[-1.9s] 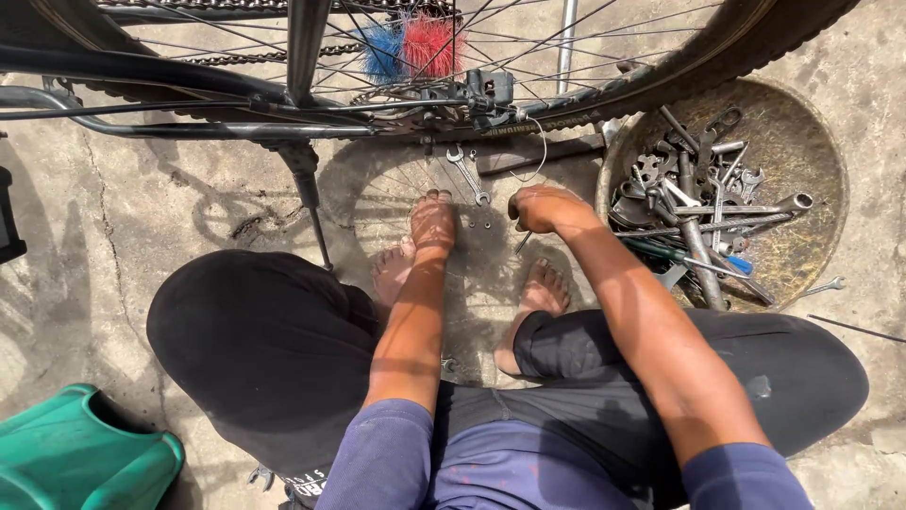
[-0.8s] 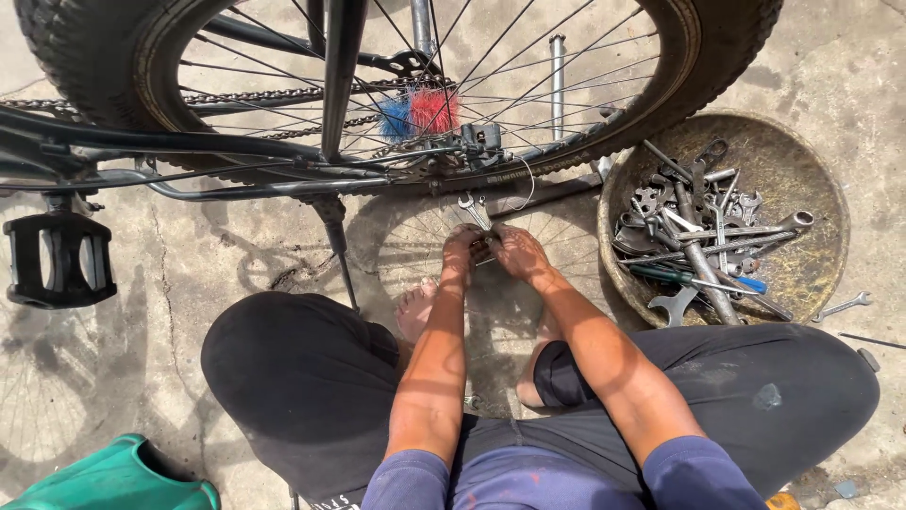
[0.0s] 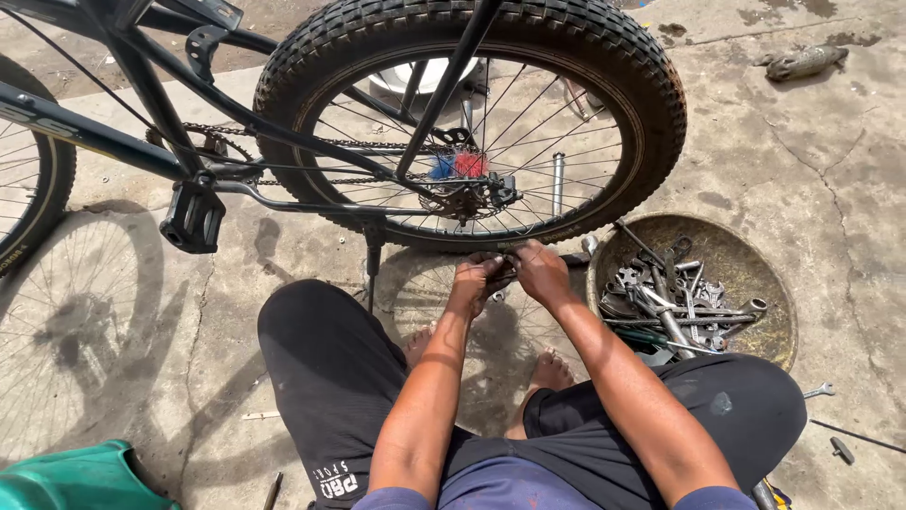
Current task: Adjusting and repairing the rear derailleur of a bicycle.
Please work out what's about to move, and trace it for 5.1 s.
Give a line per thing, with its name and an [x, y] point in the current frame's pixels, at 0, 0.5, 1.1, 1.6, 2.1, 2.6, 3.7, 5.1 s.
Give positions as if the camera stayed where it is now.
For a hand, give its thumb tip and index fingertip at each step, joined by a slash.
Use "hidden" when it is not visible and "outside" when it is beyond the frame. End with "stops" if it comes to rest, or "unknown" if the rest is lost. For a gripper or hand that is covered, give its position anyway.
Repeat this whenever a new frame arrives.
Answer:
L-shaped hex key: [501, 278] hidden hidden hidden hidden hidden [357, 200] [380, 205]
left hand: [498, 257]/[496, 256] [471, 238]/[466, 234] [450, 205]/[446, 204] [456, 199]/[447, 198] [457, 196]/[448, 197] [457, 198]/[456, 195] [441, 200]/[446, 199] [460, 198]/[461, 193]
right hand: [514, 262]/[515, 252] [504, 247]/[512, 239] [459, 195]/[462, 168] [454, 181]/[459, 172] [452, 190]/[455, 175] stops

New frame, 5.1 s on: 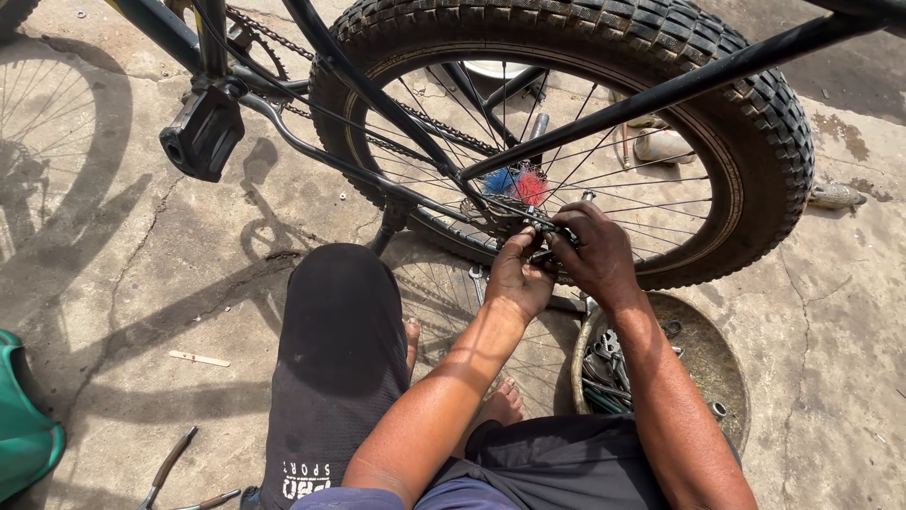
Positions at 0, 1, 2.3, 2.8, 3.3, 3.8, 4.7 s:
black disc brake caliper: [551, 237] [553, 221] [514, 259] [520, 251] [529, 268] [531, 277] [515, 279]
L-shaped hex key: [539, 254] [542, 233] [539, 276] [480, 334] [498, 353] stops
left hand: [528, 235]/[528, 229] [533, 235]/[531, 219] [506, 250]/[488, 235] [522, 234]/[504, 227] [525, 260]/[513, 248] [513, 266]/[519, 255] [507, 277]/[505, 259]
right hand: [549, 237]/[553, 221] [560, 218]/[563, 201] [525, 271]/[510, 244] [483, 330]/[486, 332] [554, 397]/[563, 401] [548, 340]/[559, 329] [541, 350]/[549, 350]

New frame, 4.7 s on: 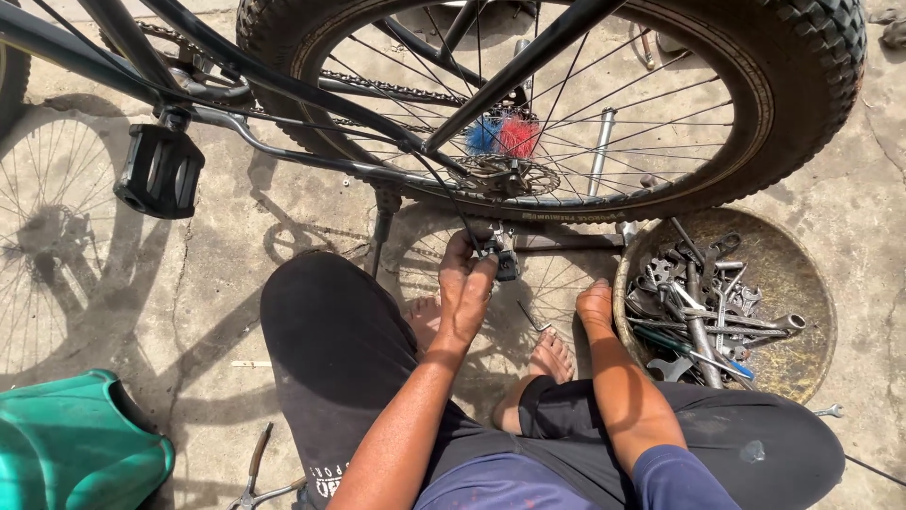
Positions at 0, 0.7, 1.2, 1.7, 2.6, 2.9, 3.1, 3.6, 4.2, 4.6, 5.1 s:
black disc brake caliper: [501, 258] [497, 258] [495, 254] [497, 246] [507, 234] [525, 214] [520, 184] [515, 151] [520, 145] [534, 150] [530, 157]
left hand: [490, 260]/[487, 235] [483, 260]/[482, 239] [487, 260]/[480, 234] [481, 249]/[483, 230] [501, 243]/[487, 222] [503, 228]/[501, 201] [518, 216]/[506, 176] [513, 197]/[500, 146] [518, 189]/[507, 133] [517, 196]/[515, 134] [509, 190]/[508, 136]
right hand: [587, 285]/[596, 282] [528, 234]/[524, 229] [502, 242]/[496, 233] [494, 263]/[491, 218] [501, 268]/[490, 211] [510, 232]/[504, 187] [515, 205]/[504, 165] [518, 157]/[498, 132] [512, 144]/[504, 121] [527, 138]/[514, 124] [527, 131]/[520, 118]

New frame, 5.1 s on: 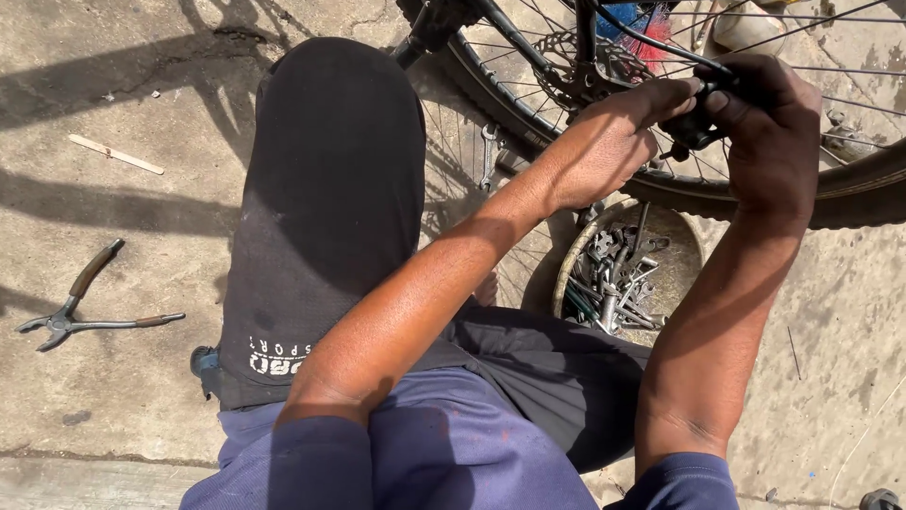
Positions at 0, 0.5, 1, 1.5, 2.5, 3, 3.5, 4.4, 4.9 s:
black disc brake caliper: [692, 119] [679, 134] [689, 120] [685, 109] [659, 113] [652, 110] [663, 113] stops
left hand: [640, 137]/[687, 81] [637, 137]/[684, 87] [624, 125]/[674, 77] [613, 128]/[665, 78] [605, 124]/[653, 80] [623, 138]/[632, 112] [632, 139]/[650, 101] [639, 121]/[649, 110] [635, 123]/[653, 107]
right hand: [713, 91]/[716, 72] [704, 101]/[705, 74] [698, 98]/[697, 73] [698, 92]/[699, 74] [670, 101]/[681, 76] [666, 101]/[682, 78] [696, 116]/[694, 92] [689, 120]/[690, 96] [679, 106]/[694, 87]

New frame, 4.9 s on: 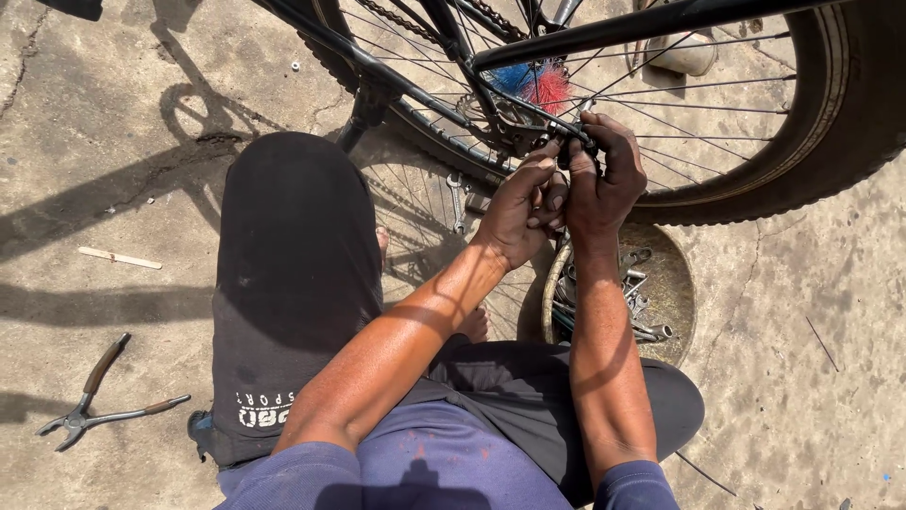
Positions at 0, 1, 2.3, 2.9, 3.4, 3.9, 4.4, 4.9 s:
black disc brake caliper: [572, 146] [568, 146] [549, 173] [550, 173] [556, 174] [544, 186] [549, 171] [544, 162]
L-shaped hex key: hidden hidden [463, 304] [463, 304] [463, 304] [438, 308] [491, 269] [612, 178]
left hand: [548, 163]/[565, 145] [540, 162]/[541, 158] [537, 175]/[543, 148] [543, 163]/[545, 147] [528, 166]/[539, 137] [504, 163]/[519, 142] [514, 143]/[530, 129] [532, 162]/[535, 139]
right hand: [580, 143]/[586, 126] [578, 140]/[590, 128] [574, 157]/[565, 149] [570, 157]/[564, 163] [591, 170]/[582, 166] [478, 336]/[476, 337] [442, 287]/[445, 286] [608, 198]/[603, 196]

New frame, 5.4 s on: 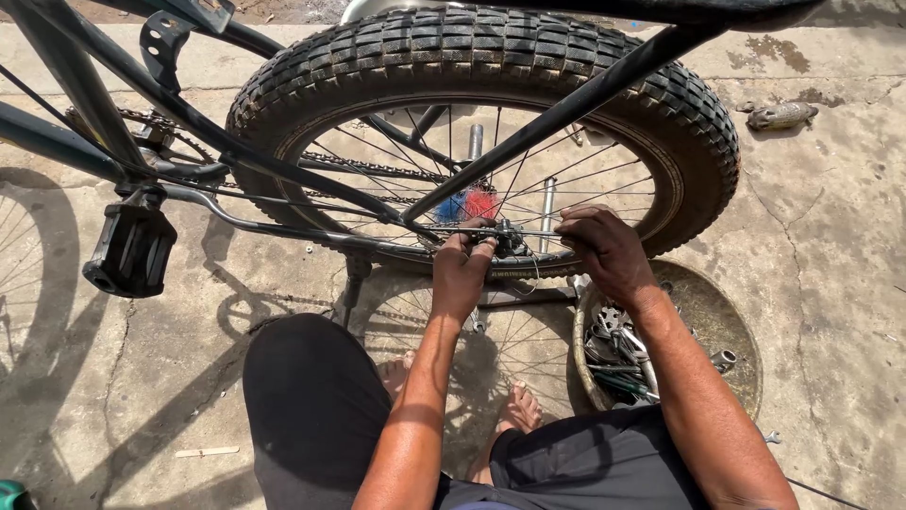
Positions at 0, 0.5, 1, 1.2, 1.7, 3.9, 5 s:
black disc brake caliper: [507, 238] [512, 240] [511, 239] [513, 238] [511, 238] [515, 283] [515, 283]
left hand: [490, 242]/[488, 226] [492, 242]/[493, 225] [493, 242]/[492, 223] [494, 244]/[492, 226] [493, 245]/[491, 225] outside [364, 376]/[399, 366]
right hand: [568, 238]/[560, 228] [565, 231]/[558, 227] [560, 233]/[556, 226] [572, 257]/[559, 227] [568, 217]/[560, 226] [464, 328]/[466, 325] [478, 324]/[481, 323]

